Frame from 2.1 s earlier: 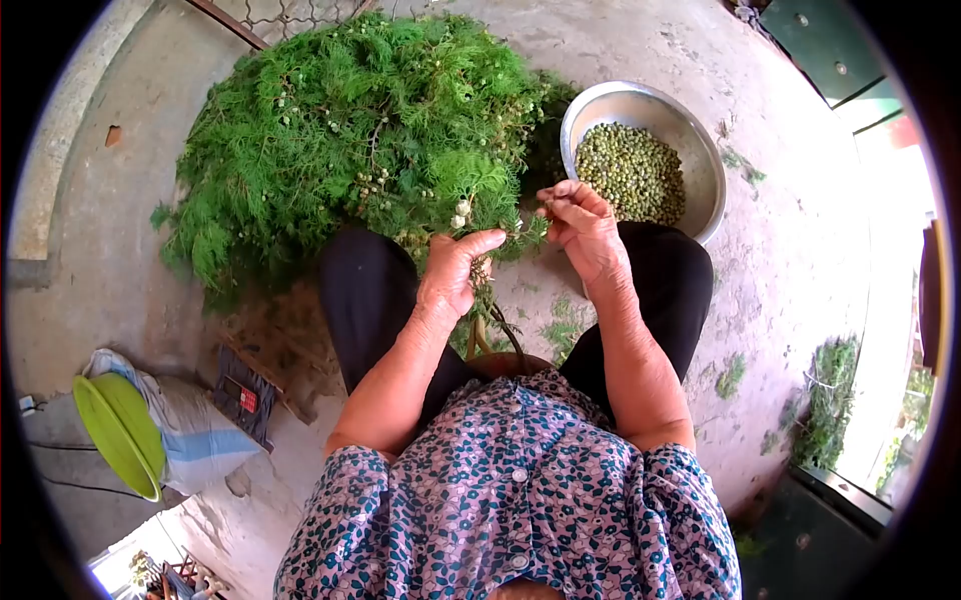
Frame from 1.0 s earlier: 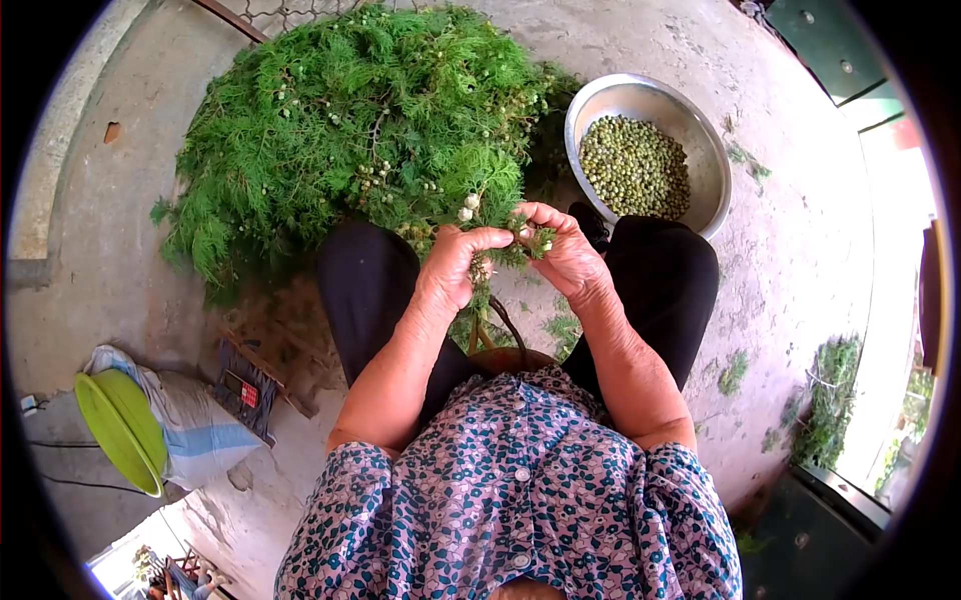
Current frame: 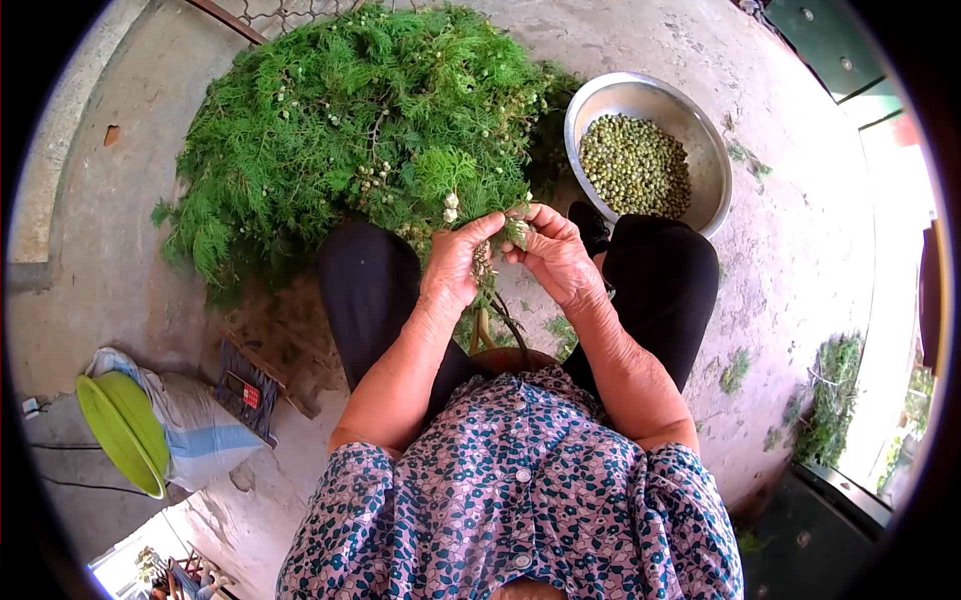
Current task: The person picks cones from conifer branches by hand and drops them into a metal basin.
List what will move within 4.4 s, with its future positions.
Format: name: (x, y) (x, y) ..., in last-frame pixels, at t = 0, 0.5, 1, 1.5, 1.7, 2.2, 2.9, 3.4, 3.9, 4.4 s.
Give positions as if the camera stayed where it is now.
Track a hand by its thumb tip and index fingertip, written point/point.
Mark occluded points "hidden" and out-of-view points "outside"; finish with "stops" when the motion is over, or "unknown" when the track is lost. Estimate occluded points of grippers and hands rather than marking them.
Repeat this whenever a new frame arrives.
forked conifer branch with cones: (475, 214) (473, 213) (475, 213) (474, 211) (475, 212) (486, 215) (493, 216) (494, 223) stops
left hand: (497, 220)/(499, 217) (495, 223)/(499, 223) (499, 217)/(503, 224) (494, 218)/(489, 228) (501, 221)/(491, 226) (514, 228)/(509, 227) (495, 217)/(521, 213) (513, 235)/(518, 240) (513, 240)/(509, 243) (517, 246)/(518, 247)
right hand: (521, 231)/(515, 212) (511, 232)/(511, 222) (510, 233)/(511, 222) (545, 209)/(537, 204) (534, 211)/(526, 215) (568, 208)/(560, 215) (633, 178)/(626, 164) (523, 214)/(513, 189) (575, 180)/(569, 168) (560, 183)/(552, 191)

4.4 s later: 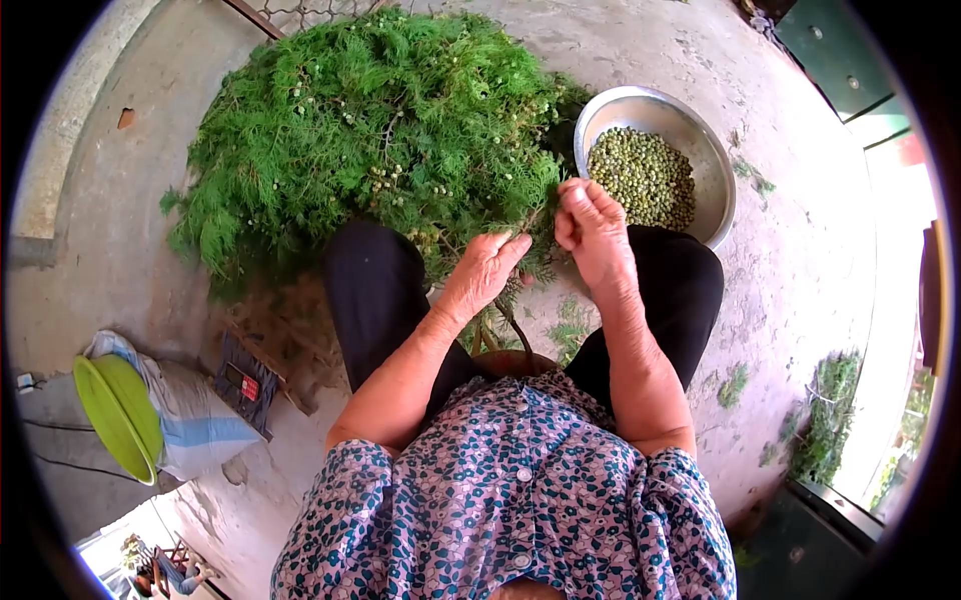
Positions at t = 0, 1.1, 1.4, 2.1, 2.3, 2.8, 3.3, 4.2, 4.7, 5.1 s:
forked conifer branch with cones: (499, 226) (520, 239) (522, 237) (514, 232) (515, 232) (496, 228) (486, 224) (465, 233) (468, 216) (465, 211)
left hand: (526, 247)/(527, 250) (511, 244)/(516, 255) (511, 250)/(514, 256) (518, 256)/(518, 243) (523, 255)/(526, 244) (507, 229)/(514, 240) (468, 196)/(510, 204) (469, 198)/(487, 205) (395, 208)/(403, 208) (440, 207)/(433, 209)
right hand: (571, 189)/(563, 195) (553, 231)/(548, 219) (546, 249)/(557, 231) (549, 235)/(539, 220) (540, 234)/(532, 229) (553, 223)/(546, 213) (596, 198)/(583, 191) (507, 294)/(512, 300) (537, 254)/(532, 272) (533, 254)/(530, 270)

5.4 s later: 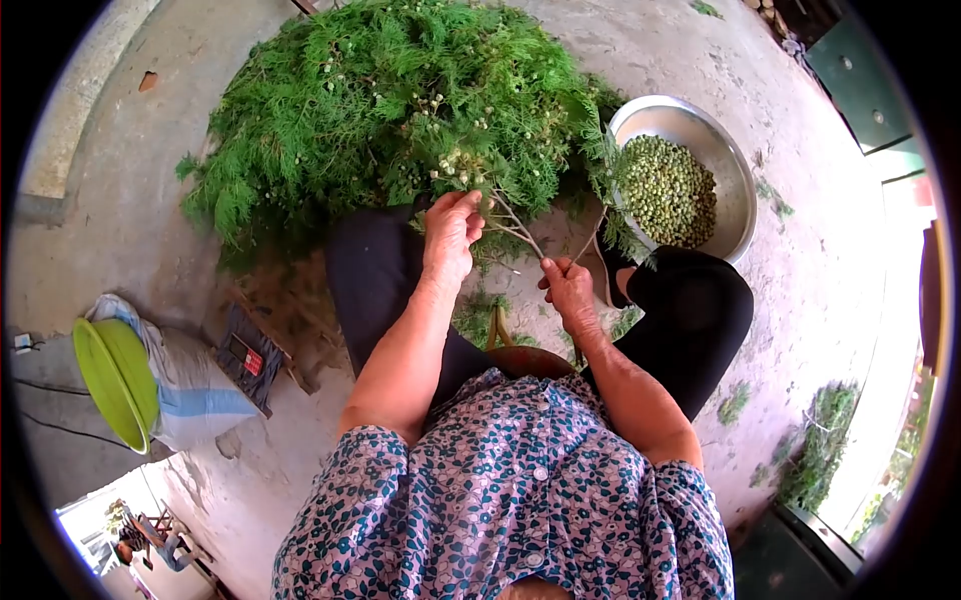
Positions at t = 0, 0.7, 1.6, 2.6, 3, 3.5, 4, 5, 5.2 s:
forked conifer branch with cones: (495, 202) (500, 210) (517, 215) (522, 218) (527, 225) stops
handful of small green cones: hidden hidden hidden hidden hidden (591, 211) hidden hidden (574, 240)
left hand: (475, 195)/(476, 195) (511, 209)/(512, 204) (526, 214)/(527, 220) (532, 221)/(531, 223) (539, 228)/(536, 234) stops
right hand: (546, 260)/(543, 267) (629, 203)/(654, 184) (539, 219)/(540, 205) (556, 216)/(554, 216) (565, 206)/(562, 208) (596, 209)/(590, 207) (583, 200)/(579, 202) (562, 219)/(556, 228) (583, 223)/(574, 224)

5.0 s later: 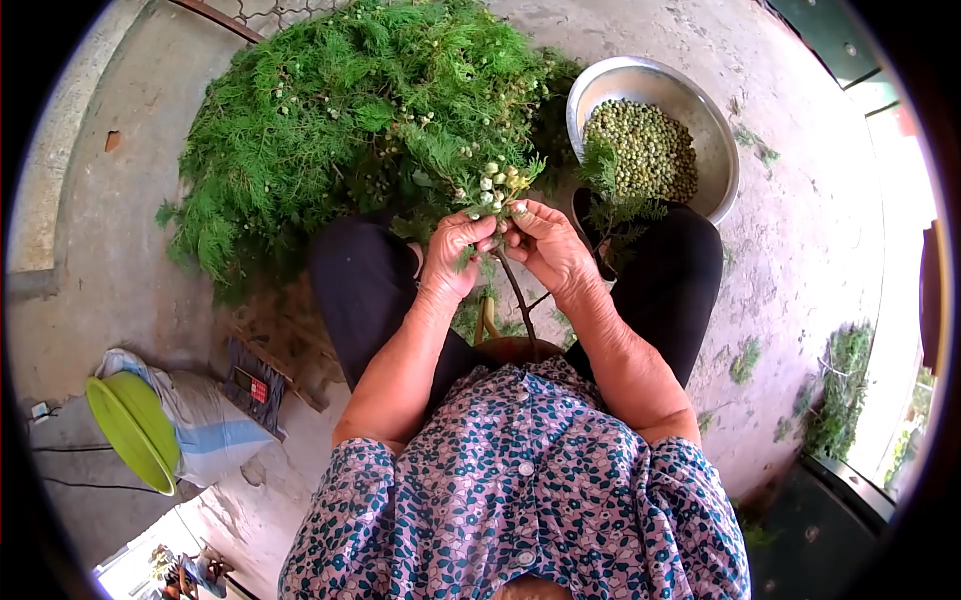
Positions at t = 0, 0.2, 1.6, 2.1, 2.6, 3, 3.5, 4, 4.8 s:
forked conifer branch with cones: (488, 214) (485, 213) (470, 219) (468, 216) (474, 220) (484, 222) stops
handful of small green cones: hidden (535, 223) (530, 238) (539, 237) (544, 218) (542, 222) (540, 228) (538, 233) (573, 221)
left hand: (490, 219)/(497, 224) (489, 217)/(495, 221) (492, 227)/(491, 230) (493, 221)/(494, 219) (506, 229)/(499, 232) (511, 232)/(506, 227) (509, 226)/(511, 228) (500, 223)/(504, 223) (498, 224)/(491, 230)
right hand: (517, 204)/(513, 215) (541, 205)/(532, 207) (528, 205)/(519, 203) (528, 204)/(524, 206) (551, 181)/(545, 190) (519, 204)/(514, 202) (508, 219)/(508, 215) (534, 198)/(531, 206) (571, 177)/(565, 185)

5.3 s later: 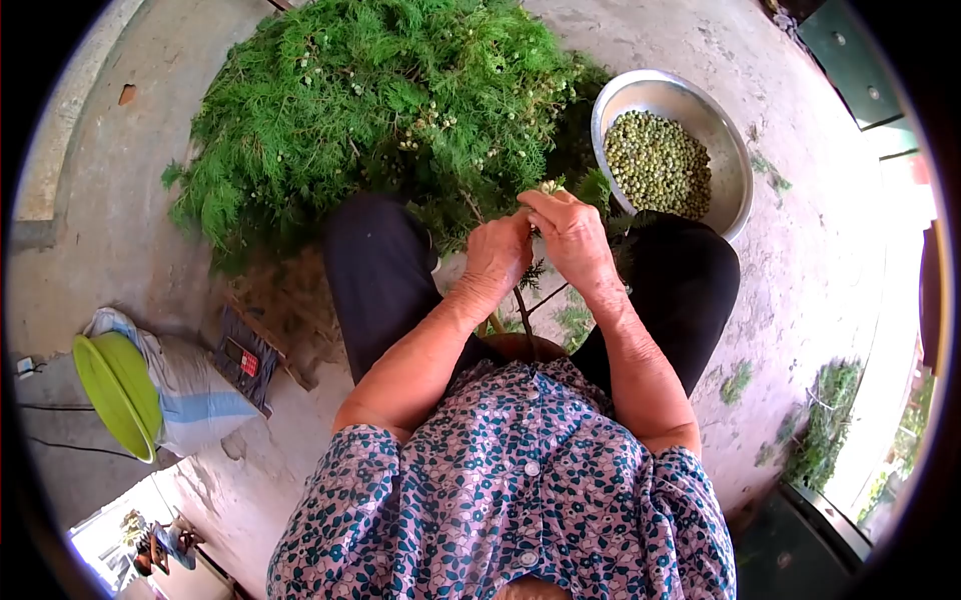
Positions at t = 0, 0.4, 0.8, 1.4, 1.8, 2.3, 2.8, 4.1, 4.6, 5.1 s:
handful of small green cones: (588, 232) (580, 238) (571, 243) (570, 240) (569, 238) (568, 236) (695, 158) hidden hidden hidden
left hand: (524, 231)/(524, 225) (525, 226)/(524, 210) (535, 237)/(521, 215) (521, 234)/(516, 195) (526, 221)/(526, 221) (521, 223)/(525, 212) (516, 202)/(523, 208) stops
right hand: (540, 215)/(525, 199) (548, 200)/(544, 195) (553, 210)/(551, 208) (526, 227)/(523, 216) (541, 218)/(536, 212) (567, 205)/(558, 203) (723, 181)/(699, 166) (529, 212)/(527, 213) (542, 207)/(535, 203) (543, 207)/(534, 206)

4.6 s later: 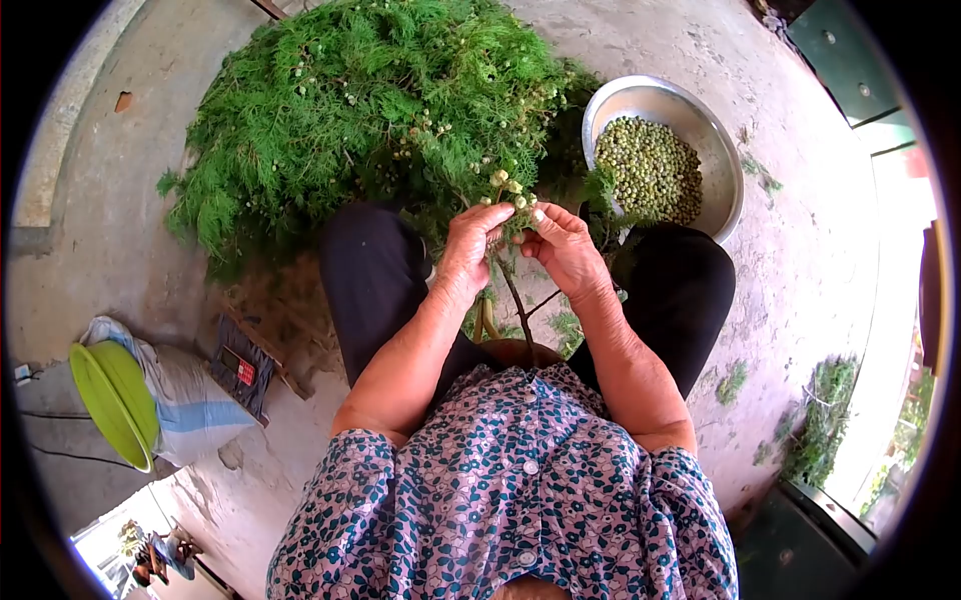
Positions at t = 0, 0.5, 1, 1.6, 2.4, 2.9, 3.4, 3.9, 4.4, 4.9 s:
left hand: (504, 205)/(506, 210) (509, 209)/(511, 213) (518, 218)/(518, 218) (511, 214)/(511, 213) (518, 222)/(520, 225) (514, 224)/(507, 227) (517, 223)/(509, 234) (524, 225)/(514, 222) (513, 211)/(516, 213) (503, 206)/(493, 220)
right hand: (535, 213)/(527, 209) (536, 213)/(527, 213) (546, 204)/(530, 211) (566, 199)/(557, 201) (532, 222)/(533, 231) (523, 223)/(518, 213) (538, 218)/(532, 224) (530, 215)/(530, 212) (531, 221)/(533, 217) (535, 232)/(531, 239)

